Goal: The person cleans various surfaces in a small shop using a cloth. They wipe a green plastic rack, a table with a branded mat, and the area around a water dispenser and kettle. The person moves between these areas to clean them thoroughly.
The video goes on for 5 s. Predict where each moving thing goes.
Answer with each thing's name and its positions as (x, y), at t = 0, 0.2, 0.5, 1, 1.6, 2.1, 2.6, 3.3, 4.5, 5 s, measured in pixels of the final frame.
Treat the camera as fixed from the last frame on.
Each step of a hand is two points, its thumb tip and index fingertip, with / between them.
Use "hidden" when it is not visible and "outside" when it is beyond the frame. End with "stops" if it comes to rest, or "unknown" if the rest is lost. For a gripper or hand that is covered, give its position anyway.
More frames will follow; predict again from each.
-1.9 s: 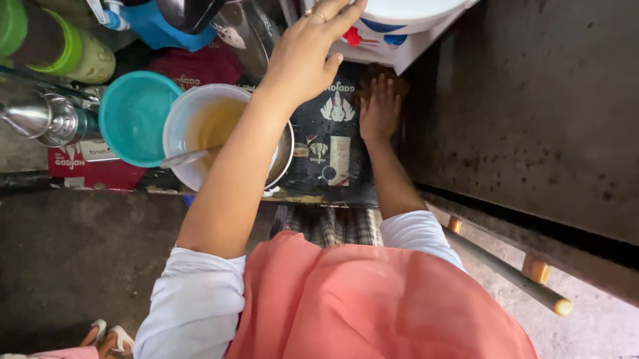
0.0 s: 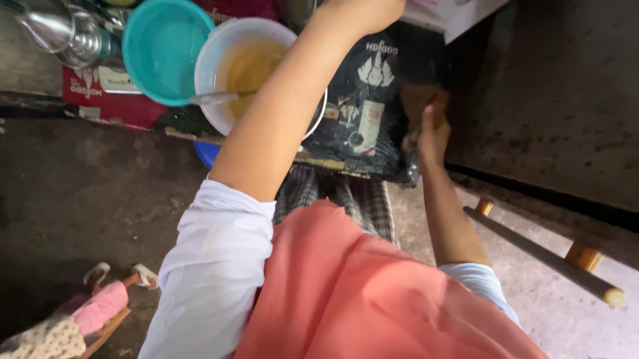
brown cleaning cloth: (421, 105) (437, 41) (426, 36) (409, 28) (407, 25) (389, 14) (397, 13) (410, 12) (430, 29) (449, 55)
right hand: (428, 110)/(424, 112) (432, 50)/(430, 46) (352, 22)/(368, 4) (382, 39)/(388, 22) (369, 33)/(382, 15) (381, 19)/(388, 8) (348, 9)/outside (389, 23)/outside (407, 45)/(411, 19) (427, 46)/(446, 23)

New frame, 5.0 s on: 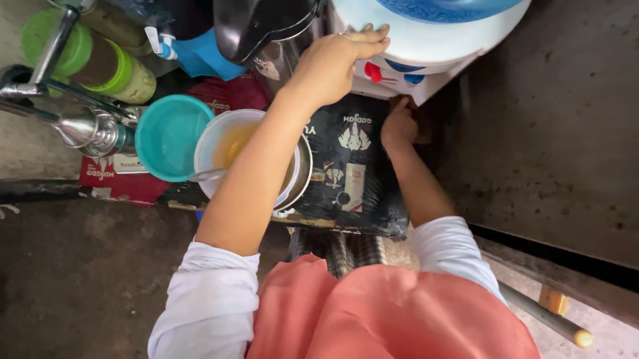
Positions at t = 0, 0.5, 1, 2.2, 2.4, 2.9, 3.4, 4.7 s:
brown cleaning cloth: (416, 122) (426, 112) (404, 106) (434, 100) (440, 97) (408, 52) (396, 46) (454, 44)
left hand: (345, 63)/(388, 42) (347, 62)/(388, 40) (349, 63)/(389, 40) (354, 68)/(390, 43) (346, 65)/(388, 44) (345, 68)/(372, 44) (296, 166)/(310, 156) (296, 192)/(307, 190)
right hand: (396, 116)/(409, 97) (410, 122)/(435, 110) (390, 116)/(401, 102) (436, 99)/(441, 93) (436, 98)/(443, 89) (369, 82)/(374, 59) (391, 73)/(387, 53) (438, 39)/(476, 18)

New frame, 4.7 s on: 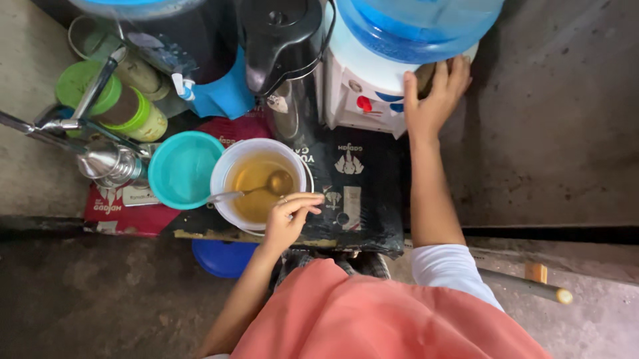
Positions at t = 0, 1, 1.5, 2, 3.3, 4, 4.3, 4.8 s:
brown cleaning cloth: (429, 76) (408, 106) (412, 102) (439, 97) (424, 113) (343, 82) (343, 89) (342, 81)
left hand: (308, 203)/(318, 200) (301, 208)/(310, 205) (296, 215)/(307, 212) (307, 213)/(317, 210) (299, 220)/(309, 216) (296, 222)/(304, 218) (272, 226)/(281, 222) (271, 213)/(279, 211)
right hand: (417, 72)/(443, 57) (370, 115)/(365, 109) (397, 110)/(392, 107) (429, 102)/(444, 92) (420, 120)/(430, 99) (343, 99)/(344, 72) (333, 103)/(346, 81) (336, 99)/(343, 79)

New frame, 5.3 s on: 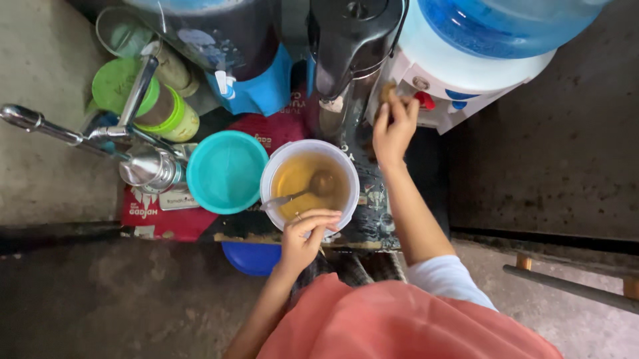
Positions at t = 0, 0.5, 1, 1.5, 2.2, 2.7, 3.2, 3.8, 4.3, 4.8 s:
brown cleaning cloth: (390, 95) (424, 96) (412, 121) (370, 136) (357, 133) (366, 95) (389, 113) (399, 137) (381, 135) (387, 123)
left hand: (324, 219)/(335, 218) (321, 212)/(331, 211) (300, 225)/(311, 221) (326, 121)/(296, 74) (354, 62)/(352, 1) (350, 49)/outside (348, 52)/outside (350, 55)/(340, 2) stops
right hand: (387, 103)/(394, 88) (401, 86)/(400, 74) (380, 106)/(381, 87) (365, 134)/(376, 101) (351, 133)/(361, 96) (366, 115)/(364, 105) (365, 120)/(362, 102) (392, 150)/(384, 135) (388, 147)/(390, 129) (390, 132)/(396, 113)

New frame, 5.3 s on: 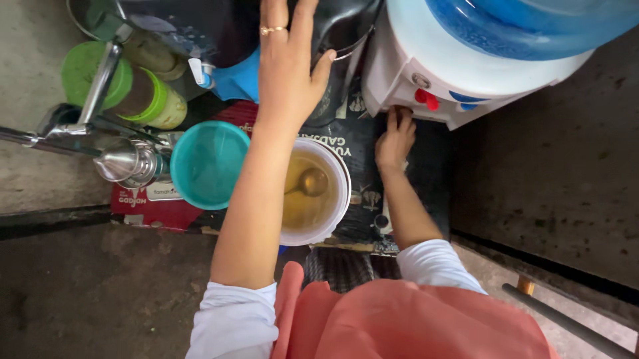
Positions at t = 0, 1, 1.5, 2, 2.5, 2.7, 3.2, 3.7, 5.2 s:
brown cleaning cloth: (400, 115) (382, 116) (392, 116) (442, 122) (448, 136) (457, 126) (469, 117) (466, 122) (403, 114)
left hand: (331, 53)/outside (331, 55)/outside (333, 56)/outside (327, 56)/(309, 9) (323, 58)/(306, 12) (323, 61)/(305, 5) (331, 60)/outside (332, 58)/outside (326, 58)/(312, 3)
right hand: (386, 132)/(390, 106) (385, 129)/(388, 105) (391, 131)/(387, 107) (433, 137)/(437, 114) (429, 147)/(445, 123) (443, 139)/(468, 117) (460, 122)/(475, 106) (460, 124)/(469, 112) (400, 129)/(399, 109)

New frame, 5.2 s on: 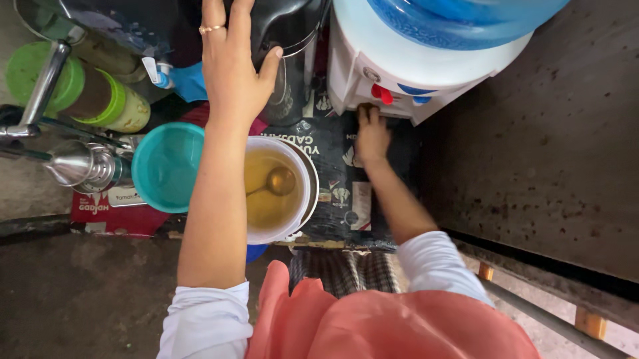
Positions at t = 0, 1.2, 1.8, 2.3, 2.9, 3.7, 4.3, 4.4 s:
brown cleaning cloth: (367, 112) (405, 130) (401, 130) (378, 155) (389, 150) (345, 102) (361, 103) (361, 103)
right hand: (366, 126)/(364, 107) (398, 141)/(416, 119) (388, 138)/(411, 112) (380, 140)/(400, 110) (388, 138)/(410, 114) (346, 107)/(363, 92) (358, 113)/(370, 94) (361, 113)/(374, 98)

